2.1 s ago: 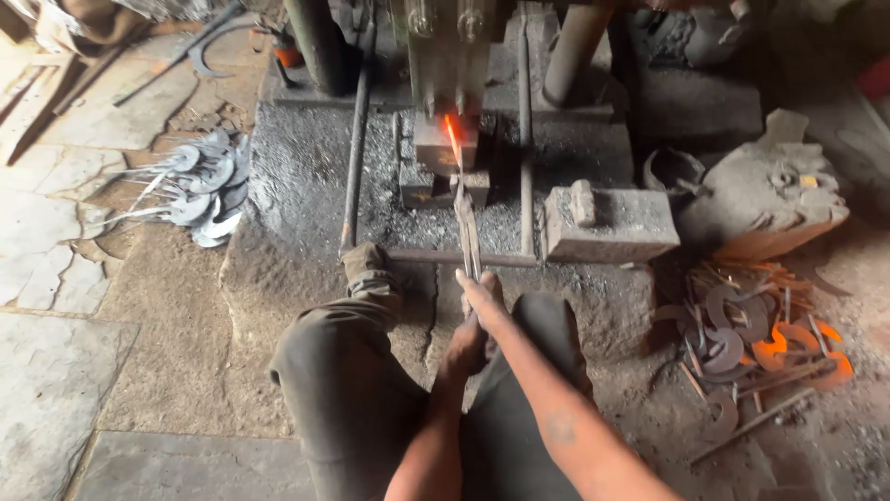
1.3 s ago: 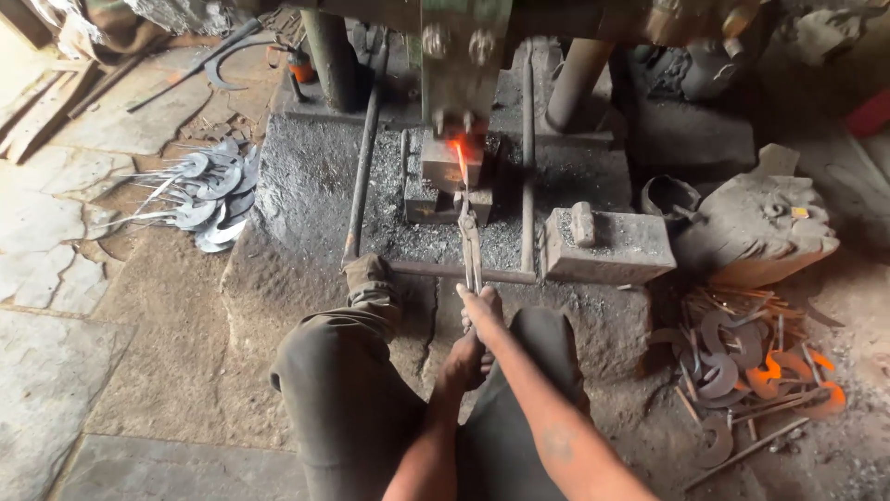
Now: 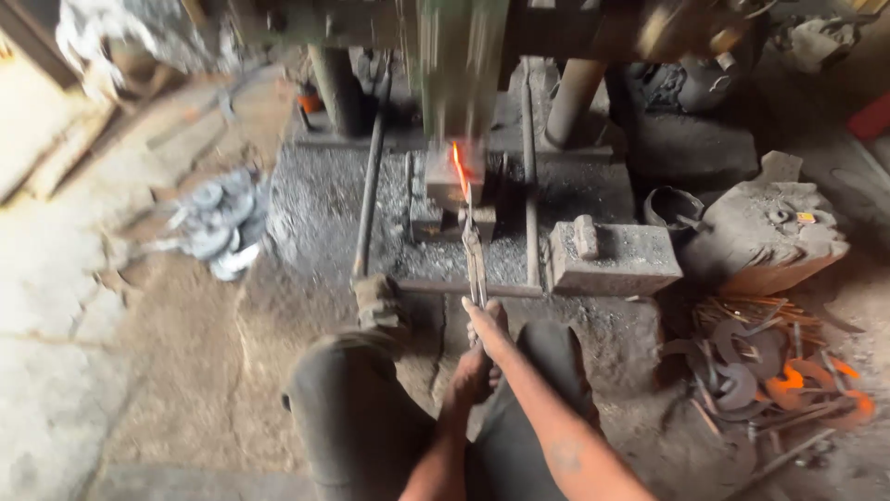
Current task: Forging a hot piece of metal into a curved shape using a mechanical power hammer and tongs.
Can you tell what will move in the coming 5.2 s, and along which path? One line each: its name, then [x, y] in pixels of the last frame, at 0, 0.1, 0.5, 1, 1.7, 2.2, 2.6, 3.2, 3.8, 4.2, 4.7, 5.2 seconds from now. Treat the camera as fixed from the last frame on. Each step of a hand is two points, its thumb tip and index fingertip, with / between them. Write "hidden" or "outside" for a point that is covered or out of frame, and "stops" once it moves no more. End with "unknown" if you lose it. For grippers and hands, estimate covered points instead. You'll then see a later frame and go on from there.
long metal tongs: [474, 267] [476, 274] [469, 271] [478, 274] [476, 280] [480, 279] [470, 277] stops
sickle blade with thin drawn tang: [466, 188] [472, 201] [472, 218] [469, 198] [478, 218] [472, 199] [472, 221] [463, 203] [473, 221] [465, 202] [469, 220] [461, 205]
left hand: [484, 333]/[492, 354] [483, 334]/[488, 353] [474, 333]/[468, 350] [487, 340]/[496, 357] [486, 346]/[486, 364] [487, 342]/[495, 359] [478, 341]/[471, 351] [474, 349]/[486, 363] [474, 350]/[468, 366] [483, 351]/[488, 350] [474, 338]/[468, 353] [481, 377]/[479, 348]
right hand: [465, 299]/[473, 315] [465, 297]/[470, 312] [467, 289]/[459, 303] [466, 304]/[474, 323] [475, 302]/[471, 321] [468, 312]/[474, 327] [467, 299]/[469, 315] [458, 317]/[465, 336] [466, 305]/[468, 323] [459, 310]/[464, 328] [459, 297]/[465, 316] [451, 308]/[458, 325]

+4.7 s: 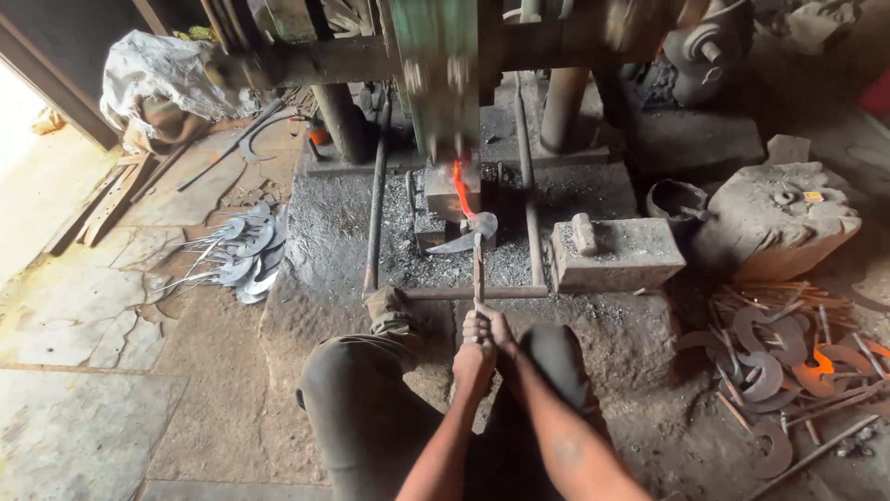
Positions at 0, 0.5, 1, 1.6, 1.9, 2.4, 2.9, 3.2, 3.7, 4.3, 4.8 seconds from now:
sickle blade with thin drawn tang: [478, 223] [469, 209] [478, 218] [467, 200] [464, 202] [480, 222] [474, 205] [482, 218] stops
left hand: [494, 340]/[489, 355] [503, 378]/[498, 349] [486, 337]/[488, 356] [498, 351]/[491, 336] [484, 338]/[492, 356] [488, 343]/[497, 365] [507, 370]/[504, 342] [488, 341]/[492, 357] [482, 343]/[484, 365] [480, 338]/[487, 358] [485, 357]/[482, 362]

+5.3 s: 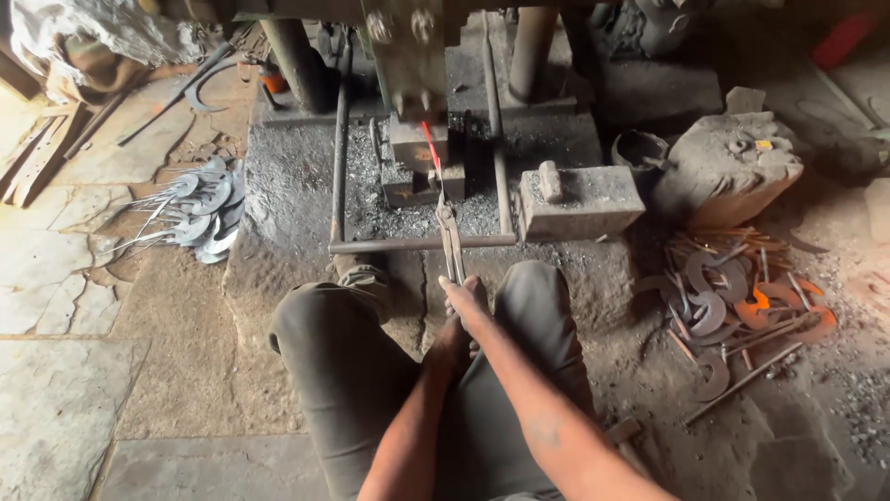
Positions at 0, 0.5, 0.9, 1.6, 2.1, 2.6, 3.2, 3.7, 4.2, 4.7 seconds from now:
long metal tongs: [451, 246] [447, 248] [411, 254] [389, 219] [428, 183] [423, 172] [419, 172] [418, 172] [421, 174] [425, 179]
sickle blade with thin drawn tang: [439, 173] [449, 194] [367, 177] [345, 177] [390, 134] [398, 125] [391, 125] [387, 129] [391, 128] [394, 135]
left hand: [467, 303]/[474, 321] [463, 312]/[471, 330] [456, 316]/[465, 337] [541, 353]/[539, 356] [533, 325]/[514, 334] [459, 240]/[456, 241] [470, 234]/[465, 245] [472, 239]/[461, 246] stops
right hand: [440, 278]/[448, 295] [444, 273]/[452, 293] [419, 284]/[426, 297] [408, 254]/[424, 251] [434, 212]/[449, 221] [430, 204]/[445, 219] [420, 200]/[430, 213] [418, 200]/[427, 211] [420, 202]/[429, 212] [426, 208]/[435, 218]

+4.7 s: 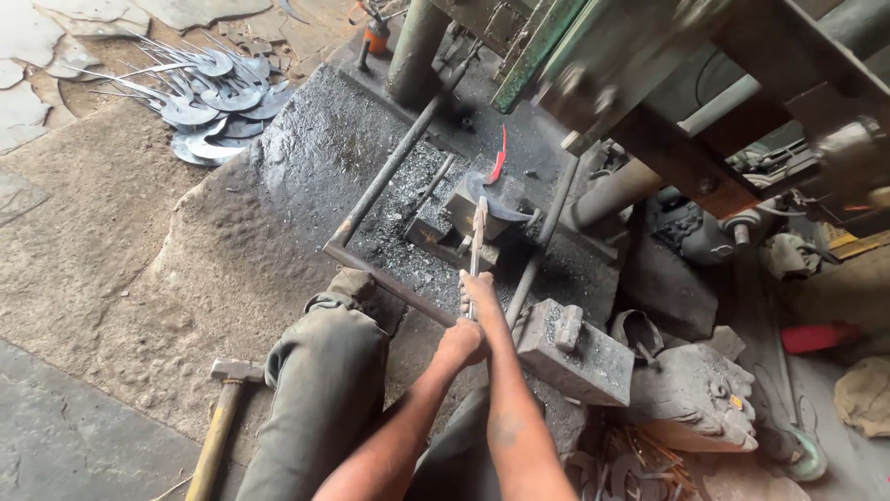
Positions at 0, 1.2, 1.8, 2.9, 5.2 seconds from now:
long metal tongs: [477, 244] [467, 294] [421, 314] [556, 336] hidden
sickle blade with thin drawn tang: [478, 186] [468, 229] [399, 232] hidden hidden
left hand: [487, 337]/[464, 333] [485, 412]/[463, 406] [521, 435]/[503, 426] [501, 388]/[493, 386] outside
right hand: [459, 270]/[461, 285] [451, 326]/[452, 343] [415, 367]/[431, 378] [531, 381]/[516, 372] unknown

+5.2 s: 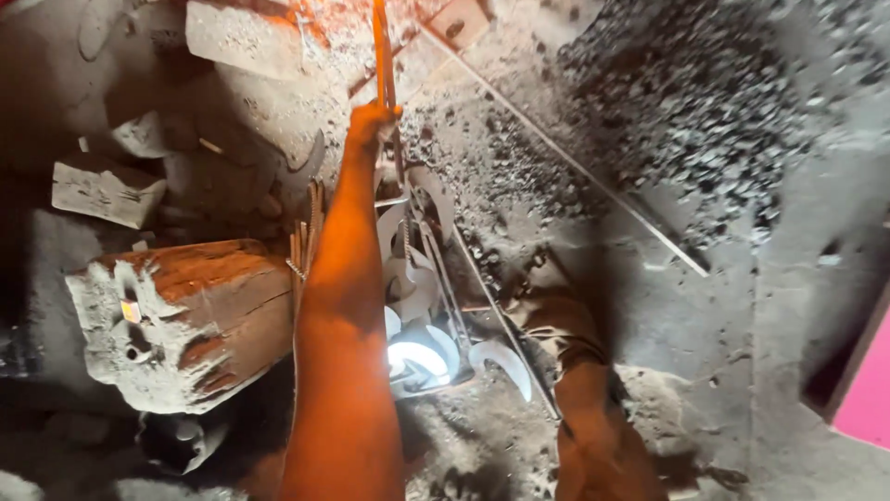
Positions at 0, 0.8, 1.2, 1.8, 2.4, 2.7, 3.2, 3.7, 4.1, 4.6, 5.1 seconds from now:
long metal tongs: hidden [343, 78] [294, 112] outside outside outside outside outside outside outside outside
sickle blade with thick glowing tang: hidden hidden [304, 34] outside outside outside outside outside outside outside outside
left hand: [393, 111]/[398, 108] [359, 127]/[352, 147] [310, 184]/[290, 205] outside outside outside outside outside outside outside outside

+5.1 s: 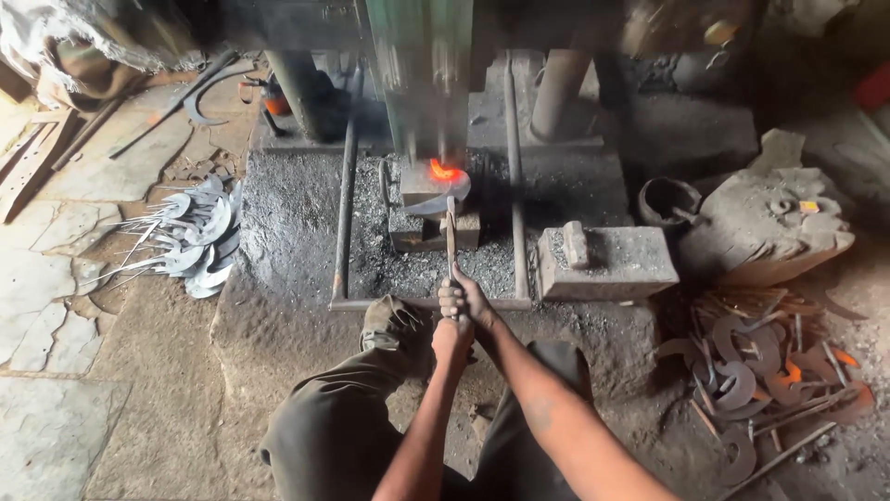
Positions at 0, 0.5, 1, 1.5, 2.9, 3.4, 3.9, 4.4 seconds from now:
long metal tongs: [452, 244] [452, 253] [451, 255] [455, 265] [455, 255] [456, 249] [453, 253] [456, 262]
sickle blade with thick glowing tang: [453, 184] [458, 192] [456, 193] [455, 199] [462, 199] [464, 193] [460, 196] [445, 186]
left hand: [464, 315]/[468, 332] [466, 326]/[459, 338] [467, 331]/[463, 341] [470, 337]/[477, 361] [463, 332]/[457, 345] [465, 324]/[465, 339] [464, 331]/[458, 341] [467, 334]/[471, 367]
right hand: [456, 263]/[452, 284] [455, 276]/[444, 293] [453, 280]/[452, 298] [451, 295]/[453, 312] [456, 280]/[453, 298] [458, 274]/[445, 287] [456, 279]/[454, 294] [446, 302]/[456, 320]

